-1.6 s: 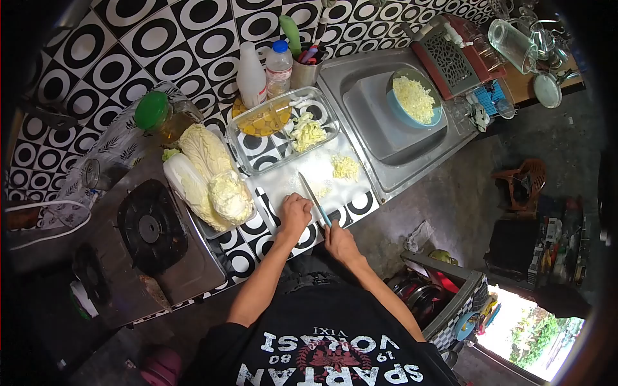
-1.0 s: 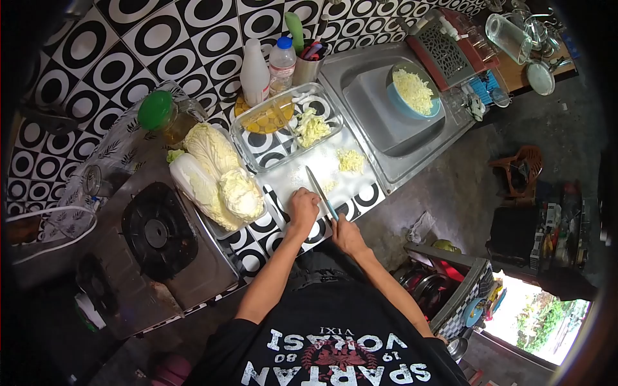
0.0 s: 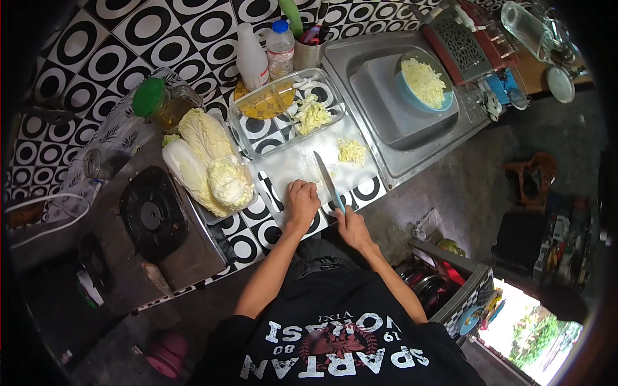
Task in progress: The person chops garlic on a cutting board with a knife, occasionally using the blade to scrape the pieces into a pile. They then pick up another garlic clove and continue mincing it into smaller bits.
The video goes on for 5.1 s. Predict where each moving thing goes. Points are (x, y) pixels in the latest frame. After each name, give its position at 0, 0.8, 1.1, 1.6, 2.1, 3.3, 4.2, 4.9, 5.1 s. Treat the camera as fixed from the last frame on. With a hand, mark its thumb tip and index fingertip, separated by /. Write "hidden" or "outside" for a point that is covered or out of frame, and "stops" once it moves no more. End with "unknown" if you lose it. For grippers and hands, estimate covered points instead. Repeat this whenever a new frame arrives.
knife with blue handle: (330, 184) (337, 186) (352, 166) (366, 158) (360, 157) (354, 182) (348, 188) (354, 186) (354, 187)
pale garlic clove: hidden hidden hidden hidden hidden (298, 169) (310, 178) (303, 182) (288, 192)
left hand: (312, 189)/(314, 187) (292, 207)/(287, 203) (302, 181)/(296, 176) (303, 133)/(304, 130) (268, 141)/(269, 139) (297, 168)/(297, 167) (312, 180)/(307, 175) (303, 183)/(299, 181) (286, 196)/(283, 196)
right hand: (338, 211)/(343, 215) (359, 201)/(363, 201) (373, 185)/(376, 186) (384, 178)/(385, 179) (382, 174)/(383, 173) (371, 207)/(374, 205) (364, 211)/(367, 209) (369, 207)/(369, 208) (370, 208)/(369, 209)

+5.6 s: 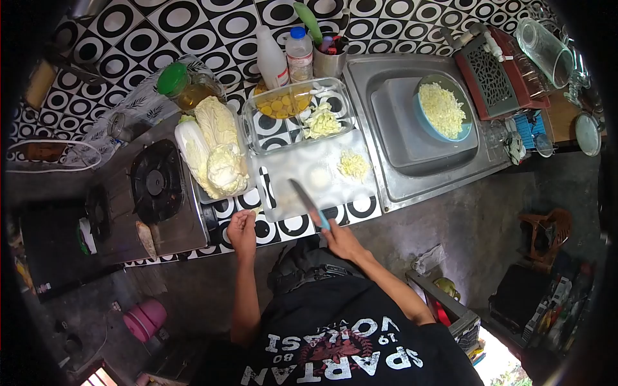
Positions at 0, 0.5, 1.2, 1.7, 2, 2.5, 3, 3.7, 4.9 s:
knife with blue handle: (310, 204) (347, 200) (323, 184) (300, 193) (343, 184) (322, 190) (310, 195) (335, 185) (326, 185)
pale garlic clove: (256, 210) (257, 210) (250, 209) (252, 204) (267, 196) (263, 201) (272, 200) (316, 182) (314, 182)
left hand: (252, 212)/(250, 212) (253, 212)/(251, 211) (245, 214)/(244, 215) (250, 207)/(249, 207) (265, 199)/(263, 198) (260, 204)/(258, 204) (269, 200)/(267, 198) (317, 190)/(313, 180) (315, 186)/(314, 179)
right hand: (325, 228)/(329, 225) (351, 227)/(355, 223) (326, 213)/(332, 212) (318, 216)/(322, 212) (351, 212)/(354, 209) (335, 215)/(340, 212) (326, 220)/(330, 217) (347, 213)/(350, 211) (342, 219)/(344, 209)

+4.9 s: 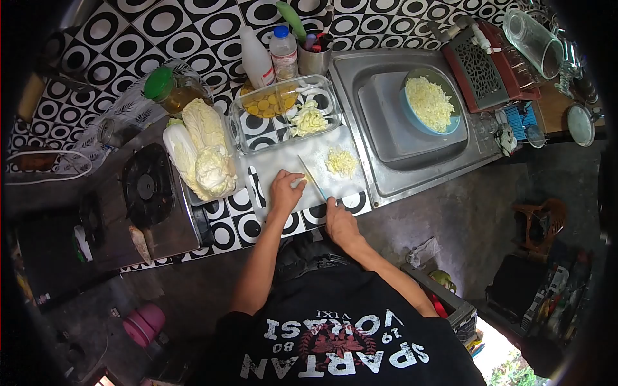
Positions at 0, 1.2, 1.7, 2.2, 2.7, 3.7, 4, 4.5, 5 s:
knife with blue handle: (315, 182) (311, 182) (310, 178) (307, 176) stops
right hand: (332, 216)/(333, 206) (331, 213)/(331, 204) (330, 209)/(330, 201) (328, 206)/(328, 196) (326, 204)/(326, 197) (322, 205)/(324, 197) (323, 211)/(324, 202) stops

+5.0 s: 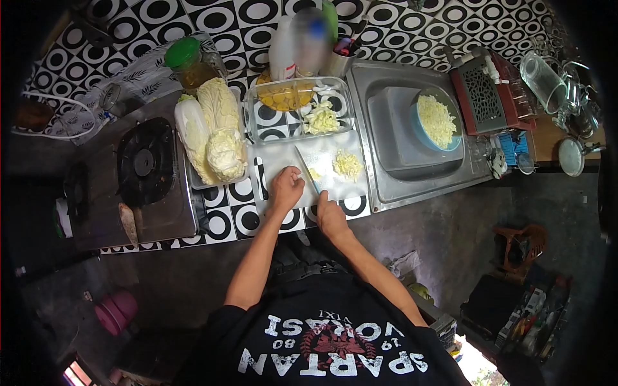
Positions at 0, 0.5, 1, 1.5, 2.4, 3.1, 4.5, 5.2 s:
knife with blue handle: (309, 174) (309, 175) (309, 180) (350, 194) (368, 188) (330, 186) (317, 172) (317, 179)
pale garlic clove: (303, 176) (303, 176) (303, 177) (312, 173) (319, 176) (314, 178) stops
left hand: (299, 180)/(298, 173) (299, 181)/(298, 174) (298, 177)/(298, 173) (322, 176)/(305, 169) (316, 178)/(321, 172) (313, 182)/(312, 178) stops
right hand: (323, 209)/(326, 201) (321, 207)/(324, 202) (320, 212)/(323, 206) (355, 228)/(360, 223) (373, 221)/(376, 216) (343, 224)/(348, 214) (334, 202)/(336, 197) (332, 212)/(333, 204)

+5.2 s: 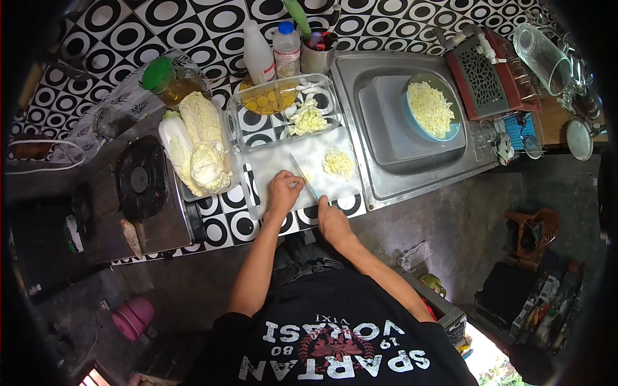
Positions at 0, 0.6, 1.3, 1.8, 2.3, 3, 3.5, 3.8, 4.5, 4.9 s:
knife with blue handle: (307, 180) (303, 177) (302, 178) (300, 178) (302, 177) (301, 192) (329, 179) (336, 178) (369, 180) (352, 177)
left hand: (302, 184)/(302, 181) (300, 184)/(300, 180) (298, 185)/(299, 180) (294, 186)/(295, 181) (301, 212)/(304, 188) (277, 207)/(278, 186) (296, 204)/(296, 186) (347, 209)/(355, 185) (331, 175)/(329, 156) (312, 165)/(332, 167)
right hand: (324, 213)/(325, 205) (320, 210)/(322, 203) (318, 211)/(320, 204) (316, 212)/(319, 203) (316, 216)/(321, 205) (318, 220)/(322, 214) (350, 210)/(350, 194) (357, 207)/(357, 193) (385, 204)/(387, 198) (366, 201)/(369, 199)

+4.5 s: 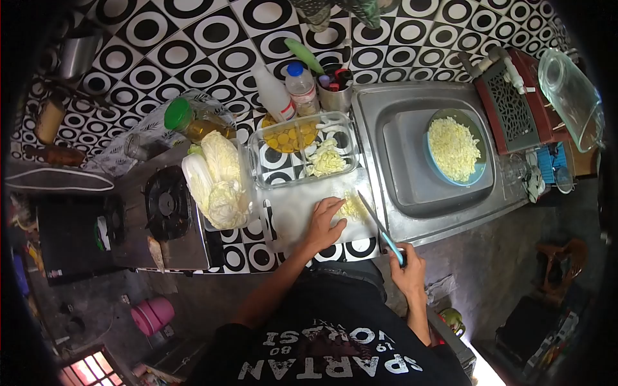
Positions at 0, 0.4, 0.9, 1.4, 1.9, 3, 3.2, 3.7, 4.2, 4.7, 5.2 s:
knife with blue handle: (380, 228) (366, 222) (371, 216) (371, 213) (356, 206) (351, 207) (360, 205) (339, 231) (335, 234) (330, 222) (328, 222)
pale garlic clove: hidden hidden hidden hidden hidden (269, 153) (289, 174) (306, 224) (318, 216) (314, 220) (315, 222)
left hand: (343, 220)/(344, 200) (323, 210)/(346, 211) (325, 182)/(323, 174) (309, 163)/(311, 156) (285, 170)/(278, 163) (274, 155)/(268, 149) (290, 177)/(282, 170) (311, 230)/(306, 221) (316, 217)/(317, 217) (318, 221)/(317, 218) (318, 223)/(318, 220)
right hand: (394, 254)/(398, 247) (378, 247)/(381, 244) (380, 245)/(381, 243) (379, 242)/(380, 238) (368, 234)/(370, 230) (365, 236)/(368, 231) (368, 234)/(370, 229) (353, 257)/(357, 253) (347, 261)/(353, 261) (342, 253)/(349, 249) (336, 249)/(343, 249)

